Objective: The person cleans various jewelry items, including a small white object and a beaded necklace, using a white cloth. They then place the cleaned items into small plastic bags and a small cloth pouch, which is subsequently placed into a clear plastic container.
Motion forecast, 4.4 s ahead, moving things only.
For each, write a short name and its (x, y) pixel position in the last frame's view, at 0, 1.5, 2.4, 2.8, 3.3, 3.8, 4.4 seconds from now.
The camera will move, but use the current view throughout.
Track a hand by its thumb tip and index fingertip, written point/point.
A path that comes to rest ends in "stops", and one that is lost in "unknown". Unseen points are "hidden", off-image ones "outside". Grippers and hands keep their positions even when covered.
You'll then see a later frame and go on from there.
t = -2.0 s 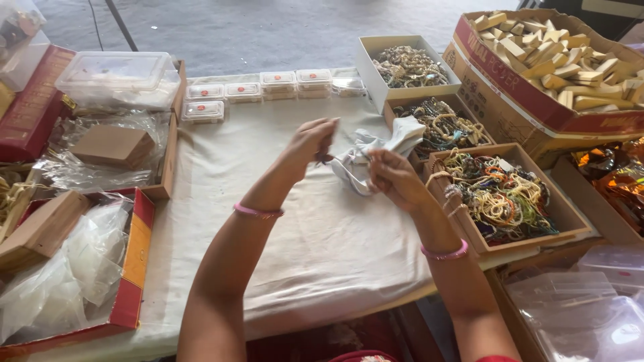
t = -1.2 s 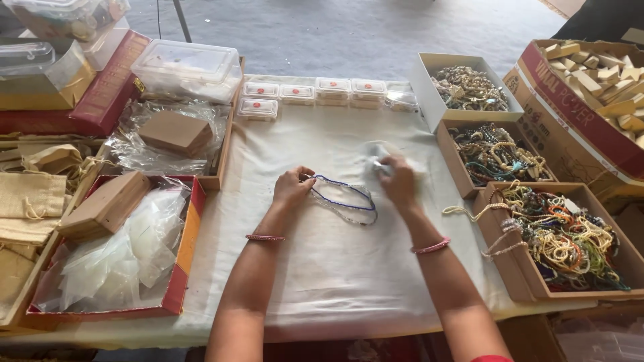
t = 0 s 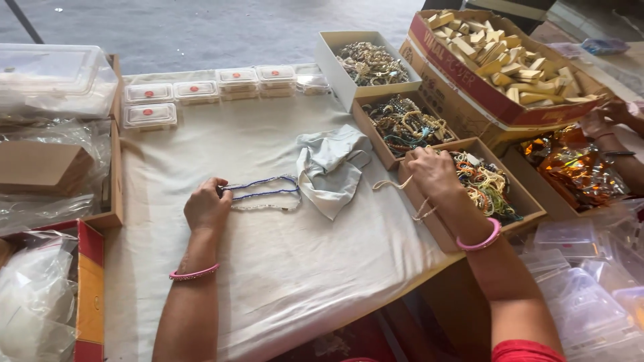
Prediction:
white cleaning cloth: (331, 167) (331, 167) (324, 152) (263, 168) (332, 147) stops
blue beaded necklace: (264, 188) (262, 187) (252, 191) (224, 185) (258, 186) (272, 187) (276, 153)
white and grey beaded necklace: (267, 207) (270, 204) (269, 207) (224, 193) (269, 195) (268, 208) (270, 172)
pale pink beaded necklace: hidden (447, 113) (244, 203) (224, 190) (257, 192) (269, 210) (272, 177)
left hand: (226, 190)/(224, 183) (222, 176)/(223, 164) (215, 186)/(217, 172) (199, 185)/(205, 176) (230, 177)/(232, 168) (266, 165)/(271, 162) (242, 137)/(240, 127)
right hand: (419, 171)/(417, 166) (440, 61)/(451, 49) (309, 161)/(304, 159) (269, 189)/(255, 186) (282, 176)/(278, 156) (285, 176)/(282, 175) (308, 153)/(306, 148)

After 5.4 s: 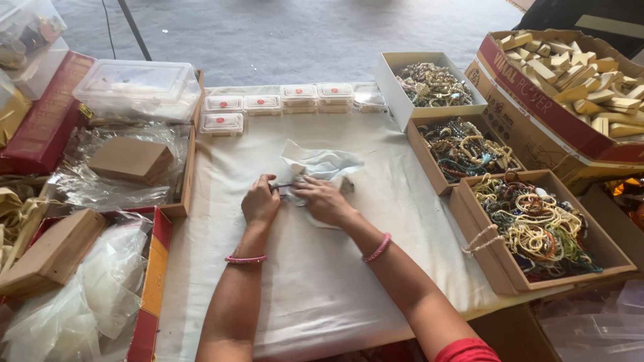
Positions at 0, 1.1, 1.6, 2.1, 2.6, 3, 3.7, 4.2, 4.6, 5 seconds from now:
white cleaning cloth: (322, 169) (354, 159) (348, 167) (306, 182) (343, 148) (353, 156) (347, 158) (382, 150) (399, 147) (307, 170)
blue beaded necklace: (286, 185) (312, 186) (306, 187) (343, 183) (301, 191) (312, 187) (305, 190) (329, 175) (336, 181) (293, 188)
white and grey beaded necklace: hidden (312, 191) (306, 191) (308, 191) (310, 191) (312, 191) (305, 194) (336, 179) (342, 183) (346, 184)
pale pink beaded necklace: hidden (308, 189) (303, 185) (305, 186) (307, 186) (308, 186) (303, 187) (331, 177) (336, 180) (342, 180)
left hand: (275, 188)/(272, 177) (278, 188)/(272, 189) (279, 190)/(273, 190) (281, 191)/(274, 190) (282, 193)/(275, 192) (280, 192)/(274, 191) (278, 192)/(273, 192) (325, 143)/(320, 146) (308, 163)/(305, 168) (282, 190)/(273, 189)
right hand: (306, 202)/(295, 191) (350, 174)/(344, 160) (337, 181)/(340, 183) (305, 205)/(300, 197) (330, 182)/(320, 168) (347, 178)/(347, 176) (336, 186)/(338, 166) (377, 168)/(374, 155) (394, 162)/(401, 143) (323, 189)/(313, 180)

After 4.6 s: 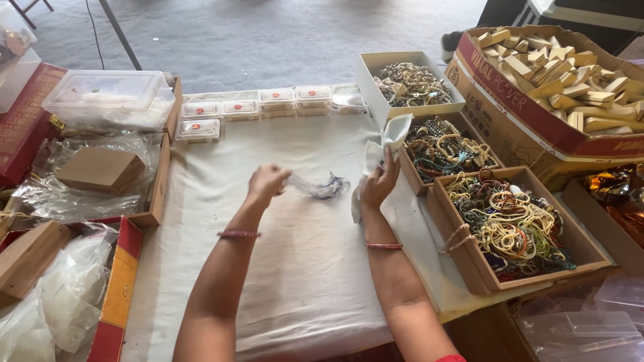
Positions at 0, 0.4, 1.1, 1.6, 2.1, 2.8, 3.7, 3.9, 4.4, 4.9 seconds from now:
white cleaning cloth: (380, 153) (290, 177) (276, 181) (339, 160) (325, 175) (316, 176) (348, 165) (351, 163) (317, 173) (311, 169)
blue beaded necklace: (320, 188) (277, 196) (319, 189) (298, 197) (299, 196) (286, 201) (298, 196) (301, 197) (291, 198) (283, 198)
white and grey beaded necklace: (326, 190) (330, 190) (336, 191) (301, 195) hidden hidden hidden (303, 196) (300, 196) (296, 196)
pale pink beaded necklace: (320, 187) (326, 187) (337, 186) (298, 193) hidden hidden hidden (299, 194) (296, 194) (293, 194)
left hand: (291, 170)/(289, 176) (265, 198)/(256, 197) (266, 199)/(258, 197) (266, 200)/(258, 198) (264, 200)/(258, 198) (263, 200)/(256, 197) (266, 204)/(253, 200) (265, 199)/(257, 198) (268, 197)/(265, 191) (267, 197)/(266, 186)
right hand: (378, 167)/(384, 148) (307, 196)/(297, 187) (289, 209)/(276, 198) (339, 178)/(338, 168) (338, 185)/(332, 187) (316, 197)/(316, 189) (343, 183)/(346, 177) (346, 178)/(342, 166) (327, 190)/(320, 184) (322, 192)/(308, 176)

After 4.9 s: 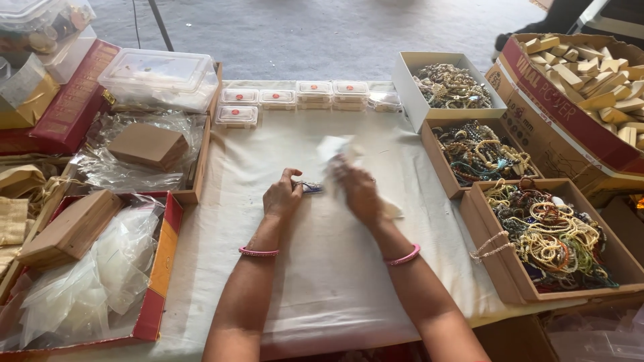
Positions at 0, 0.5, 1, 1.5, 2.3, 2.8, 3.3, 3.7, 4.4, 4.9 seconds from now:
white cleaning cloth: (342, 161) (374, 166) (333, 185) (366, 147) (370, 162) (371, 168) (408, 167) (415, 158) (411, 170) (410, 185)
blue beaded necklace: (312, 187) (325, 182) (322, 184) (319, 185) (324, 190) (330, 186) (349, 181) (360, 186) (341, 195) (317, 202)
white and grey beaded necklace: (325, 186) (321, 185) (317, 187) (312, 189) (324, 185) (330, 184) (356, 175) (367, 184) (351, 191) (366, 188)
pale pink beaded necklace: (322, 184) (319, 183) (314, 184) (309, 185) (320, 181) (328, 181) (355, 171) (362, 181) (340, 188) (365, 184)
left hand: (297, 185)/(296, 174) (289, 179)/(291, 174) (295, 183)/(288, 178) (295, 183)/(293, 181) (299, 187)/(299, 176) (304, 184)/(309, 177) (336, 159)/(339, 156) (328, 173)/(331, 168) (305, 205)/(307, 201) (314, 198)/(316, 199)
right hand: (351, 185)/(339, 168) (375, 179)/(372, 172) (338, 195)/(330, 188) (358, 178)/(352, 164) (356, 174)/(358, 169) (361, 177)/(369, 180) (392, 175)/(406, 169) (413, 168)/(409, 159) (394, 172)/(407, 177) (319, 203)/(323, 193)

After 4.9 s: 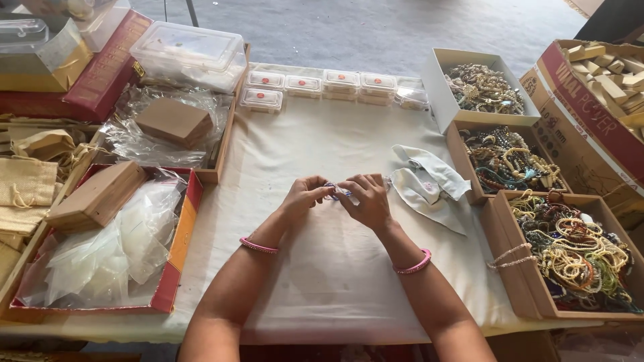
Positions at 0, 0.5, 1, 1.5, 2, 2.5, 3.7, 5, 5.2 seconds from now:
white cleaning cloth: (428, 185) (428, 185) (428, 185) (428, 185) (428, 185) (422, 178) (327, 170) (350, 184) (370, 173)
blue beaded necklace: (333, 192) (334, 197) (333, 196) (502, 162) (530, 187) (562, 214) stops
white and grey beaded necklace: (383, 183) (382, 185) (379, 186) (359, 199) (352, 237) (343, 230) (381, 185) (382, 179) (337, 185)
pale pink beaded necklace: (382, 179) (381, 181) (378, 181) (357, 185) (361, 193) (351, 191) hidden (374, 171) (337, 181)
left hand: (330, 188)/(331, 190) (330, 190)/(334, 189) (328, 189)/(335, 183) (330, 197)/(331, 183) (331, 194)/(335, 186) (309, 183)/(313, 183) (310, 187)/(311, 187) stops
right hand: (335, 193)/(341, 184) (339, 193)/(334, 181) (337, 198)/(335, 196) (549, 143)/(553, 139) (578, 198)/(586, 192) (431, 179)/(436, 165) (347, 188)/(339, 172) (341, 191)/(335, 184) (371, 183)/(369, 175)

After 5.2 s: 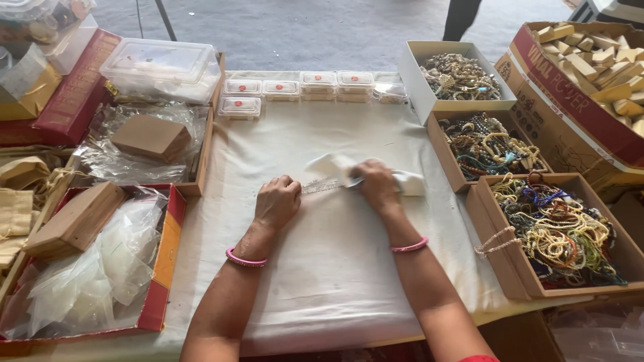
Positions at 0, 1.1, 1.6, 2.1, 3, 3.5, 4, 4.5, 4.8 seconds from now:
white cleaning cloth: (352, 173) (331, 186) (381, 154) (342, 174) (377, 163) (336, 173) (330, 185) (373, 159) (328, 181)
white and grey beaded necklace: (320, 188) (366, 177) (341, 185) (338, 186) (334, 187) (335, 187) (336, 187) (336, 187) hidden
pale pink beaded necklace: (320, 184) (363, 173) (337, 180) (335, 181) (332, 183) (333, 183) (333, 183) (334, 183) hidden
right hand: (355, 183)/(353, 174) (318, 199)/(312, 177) (389, 166)/(388, 154) (356, 183)/(354, 179) (385, 167)/(377, 160) (355, 181)/(342, 175) (331, 197)/(324, 182) (380, 170)/(375, 157) (341, 190)/(331, 180)

